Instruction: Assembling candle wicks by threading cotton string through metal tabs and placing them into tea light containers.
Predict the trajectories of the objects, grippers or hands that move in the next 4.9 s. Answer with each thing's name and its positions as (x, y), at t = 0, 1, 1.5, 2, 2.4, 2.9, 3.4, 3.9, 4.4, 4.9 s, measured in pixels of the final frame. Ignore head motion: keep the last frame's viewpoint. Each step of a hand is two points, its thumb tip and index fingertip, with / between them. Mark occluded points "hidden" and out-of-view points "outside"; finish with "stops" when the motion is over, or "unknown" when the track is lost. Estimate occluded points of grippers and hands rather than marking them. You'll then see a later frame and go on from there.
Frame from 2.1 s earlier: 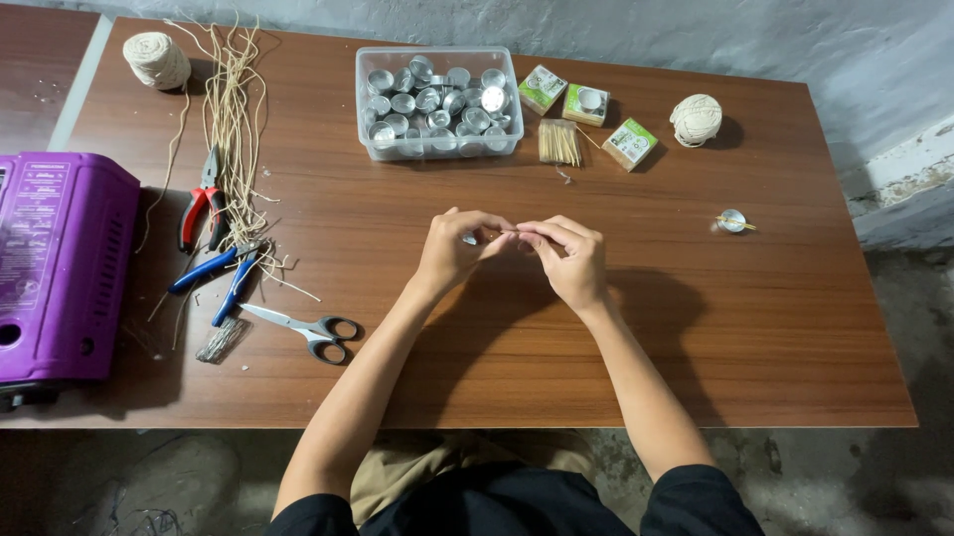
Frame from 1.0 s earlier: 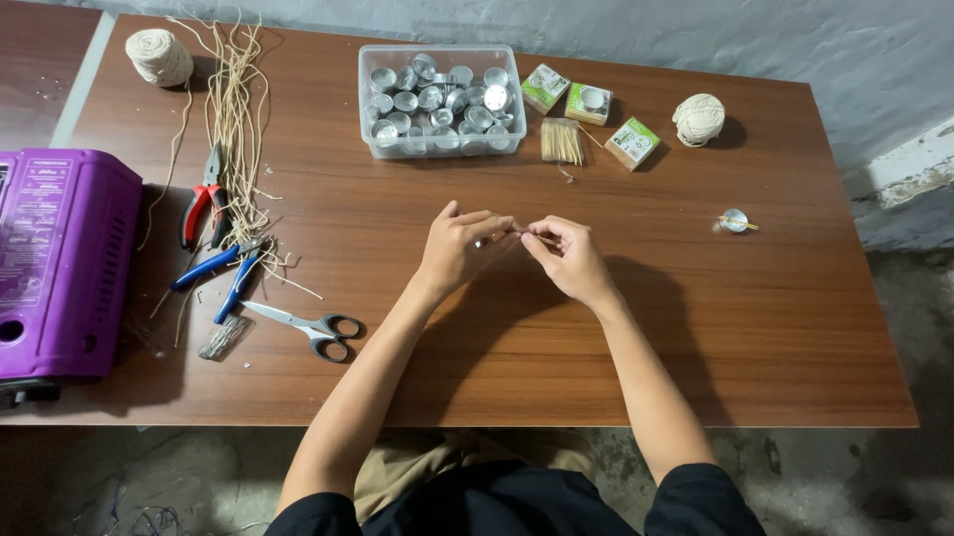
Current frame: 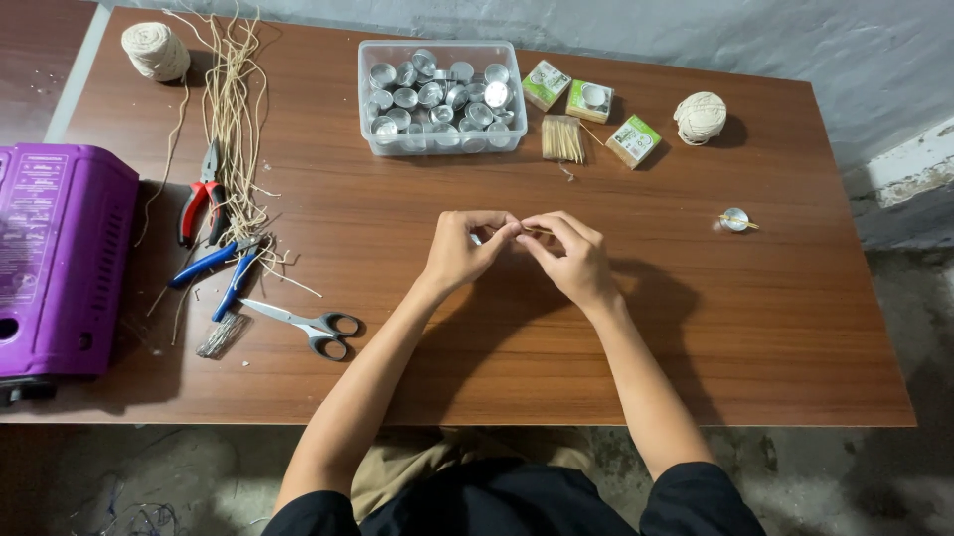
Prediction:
thin wooden wick-holder stick: (537, 231) (525, 233) (526, 231) (528, 228) (529, 221) stops
left hand: (519, 229)/(522, 229) (513, 233)/(517, 227) (518, 229)/(520, 226) (515, 228)/(514, 223) (519, 223)/(522, 219) (512, 224)/(514, 223) (522, 230)/(528, 213) (528, 236)/(523, 212) (519, 233)/(509, 213) (520, 236)/(508, 216)

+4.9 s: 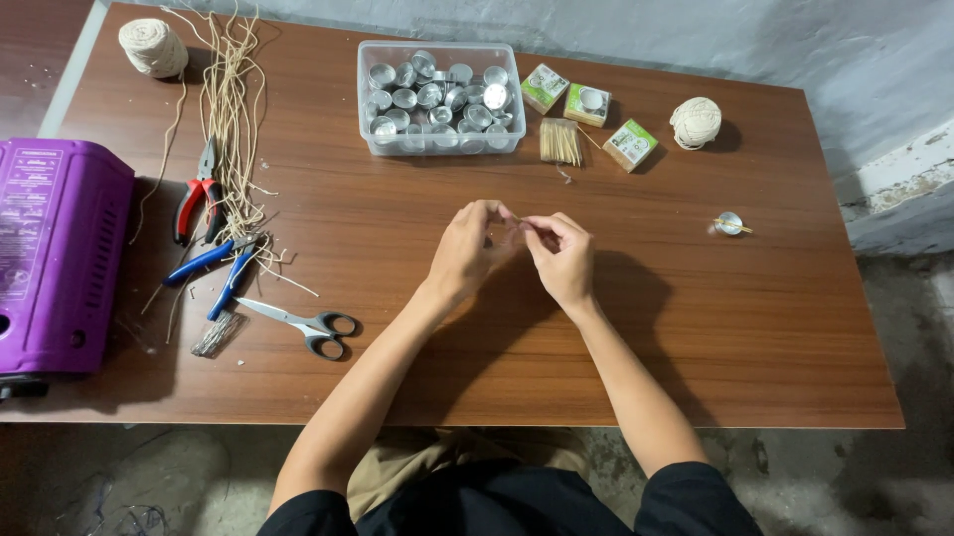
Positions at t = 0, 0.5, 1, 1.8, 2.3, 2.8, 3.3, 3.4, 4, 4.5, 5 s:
thin wooden wick-holder stick: (523, 222) (508, 250) (517, 220) (522, 231) (528, 226) (522, 218) (527, 224) stops
left hand: (519, 237)/(507, 217) (502, 236)/(495, 217) (511, 229)/(495, 219) (506, 241)/(494, 230) (528, 231)/(521, 220) (520, 227)/(520, 221) (519, 227)/(514, 219) (519, 227)/(515, 223) (517, 229)/(510, 229) (511, 232)/(506, 226) (421, 269)/(416, 255)
right hand: (524, 228)/(522, 221) (513, 246)/(514, 247) (526, 224)/(525, 223) (525, 233)/(526, 235) (527, 226)/(524, 226) (529, 222)/(530, 222) (522, 228)/(519, 226) (521, 230)/(518, 227) (525, 229)/(522, 227) (521, 235)/(514, 233) (535, 231)/(534, 226)

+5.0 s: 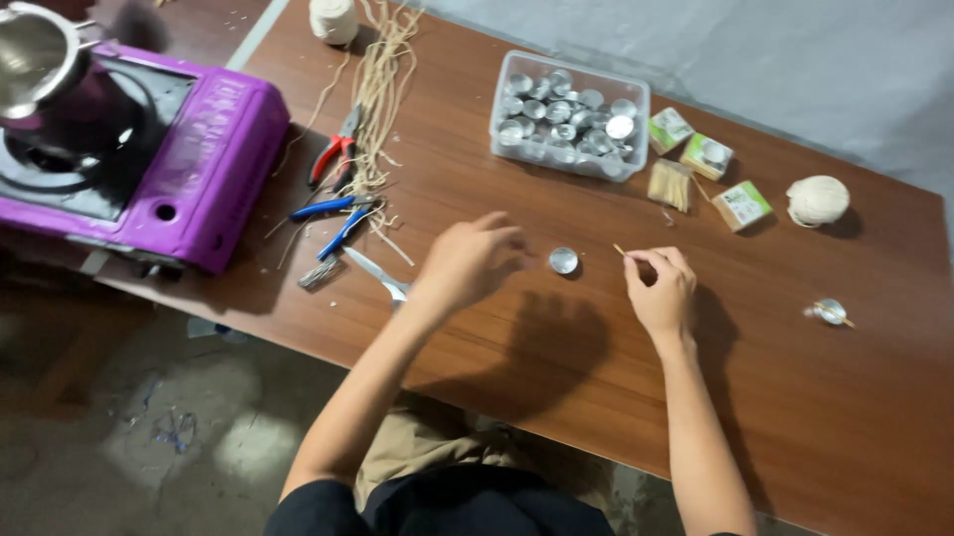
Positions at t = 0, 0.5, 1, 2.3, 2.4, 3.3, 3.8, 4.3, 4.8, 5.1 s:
black-handled scissors: (391, 284) (396, 290) (459, 313) (434, 250) (433, 250) (447, 240) (461, 232) (467, 233) (433, 229) (433, 229)
short cotton wick: hidden hidden hidden (408, 206) (408, 206) (384, 211) (405, 212) (426, 214) (448, 215) (525, 235)
left hand: (522, 264)/(520, 250) (349, 287)/(341, 279) (381, 256)/(383, 243) (402, 206)/(384, 184) (401, 206)/(384, 184) (393, 209)/(384, 190) (381, 262)/(377, 241) (421, 209)/(407, 206) (450, 218)/(439, 204) (519, 237)/(515, 218)
right hand: (631, 260)/(631, 255) (409, 315)/(406, 294) (472, 333)/(465, 310) (419, 260)/(418, 255) (419, 262)/(418, 255) (430, 250)/(425, 250) (459, 251)/(462, 226) (464, 257)/(475, 252) (455, 229)/(458, 198) (531, 242)/(528, 237)

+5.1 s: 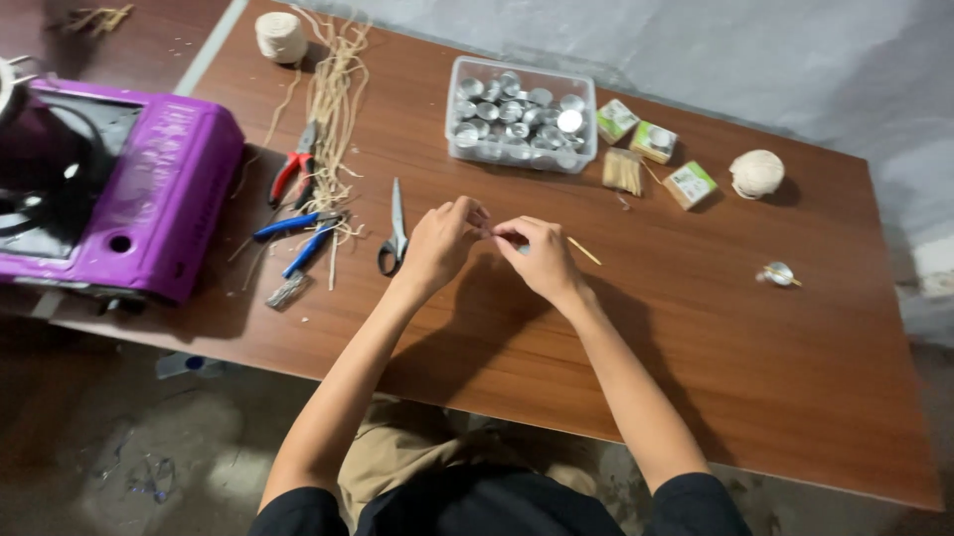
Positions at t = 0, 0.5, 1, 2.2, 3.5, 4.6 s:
thin wooden wick-holder stick: (584, 250) (586, 248) (586, 235) (603, 240) (599, 247) (603, 258)
short cotton wick: (490, 232) (575, 223) (582, 244) (585, 249) (581, 248) (581, 240)
left hand: (485, 235)/(479, 217) (570, 225)/(575, 211) (580, 244)/(581, 228) (580, 253)/(581, 244) (578, 250)/(576, 235) (572, 248)/(553, 234)
right hand: (497, 238)/(493, 234) (597, 257)/(598, 249) (577, 250)/(576, 240) (590, 246)/(594, 244) (589, 252)/(595, 248) (591, 250)/(594, 252)

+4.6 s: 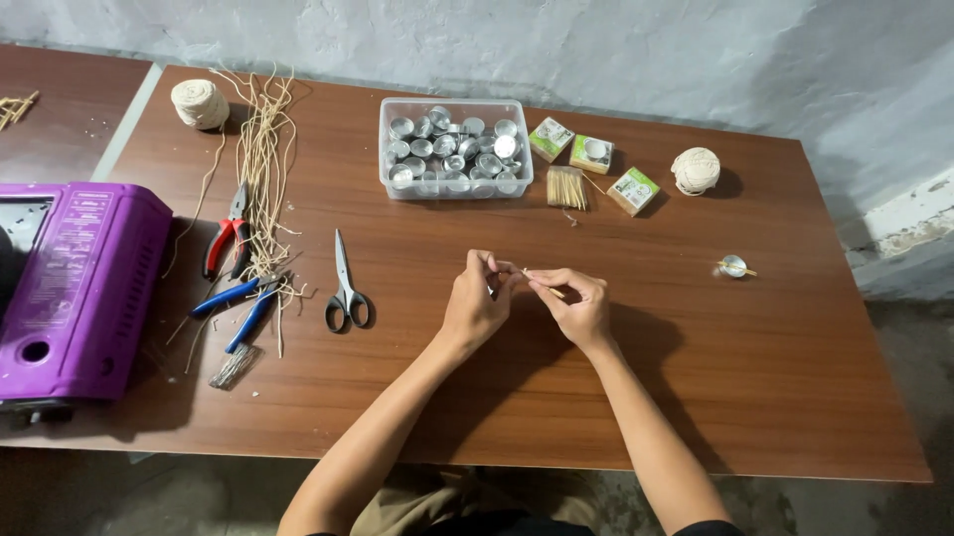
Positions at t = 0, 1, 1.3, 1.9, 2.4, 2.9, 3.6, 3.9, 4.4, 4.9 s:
short cotton wick: (522, 271) (520, 269) (519, 270) (521, 272) (525, 276) (528, 279) (532, 285) stops
left hand: (516, 279)/(495, 268) (519, 277)/(491, 263) (520, 276)/(495, 261) (524, 278)/(499, 263) (526, 282)/(506, 267) (525, 283)/(523, 273) (538, 299)/(530, 286) stops
right hand: (531, 281)/(534, 282) (528, 280)/(528, 284) (526, 282)/(525, 283) (529, 284)/(520, 270) (529, 286)/(529, 271) (531, 284)/(531, 272) (546, 299)/(545, 286) (542, 301)/(543, 290) stops

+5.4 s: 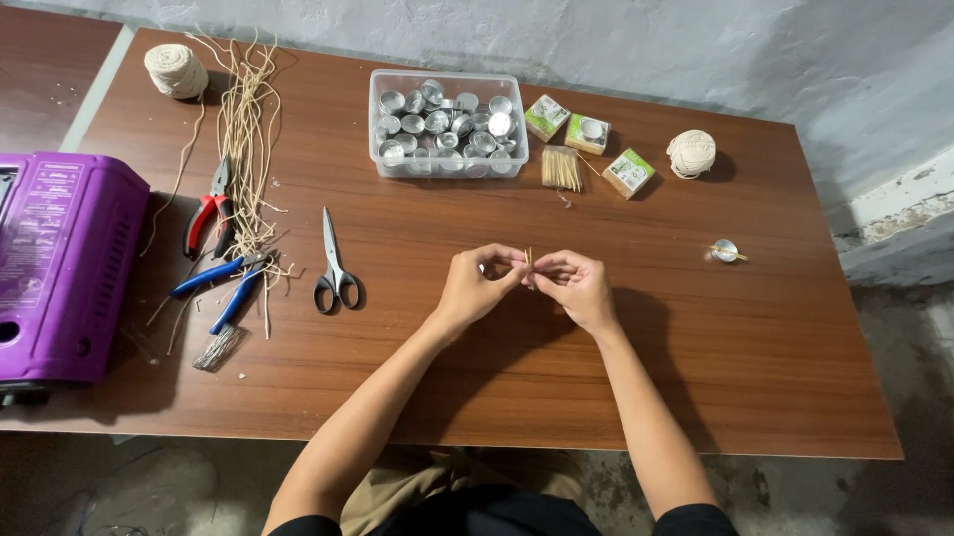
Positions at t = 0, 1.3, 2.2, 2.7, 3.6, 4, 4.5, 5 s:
thin wooden wick-holder stick: (529, 264) (526, 265) (543, 273) (534, 279) (536, 276) (526, 270) (490, 264) (472, 255)
short cotton wick: (528, 268) (520, 261) (526, 270) (524, 271) (520, 275) (517, 270) (480, 266) (475, 256)
left hand: (525, 271)/(528, 258) (517, 256)/(517, 247) (520, 274)/(522, 266) (523, 282)/(524, 276) (516, 274)/(516, 271) (512, 276)/(512, 274) (474, 267)/(480, 276) (480, 270)/(481, 240)
right hand: (529, 280)/(533, 262) (520, 275)/(524, 260) (533, 271)/(532, 267) (532, 279)/(530, 279) (527, 277)/(526, 272) (530, 269)/(528, 268) (500, 266)/(497, 263) (485, 256)/(482, 255)

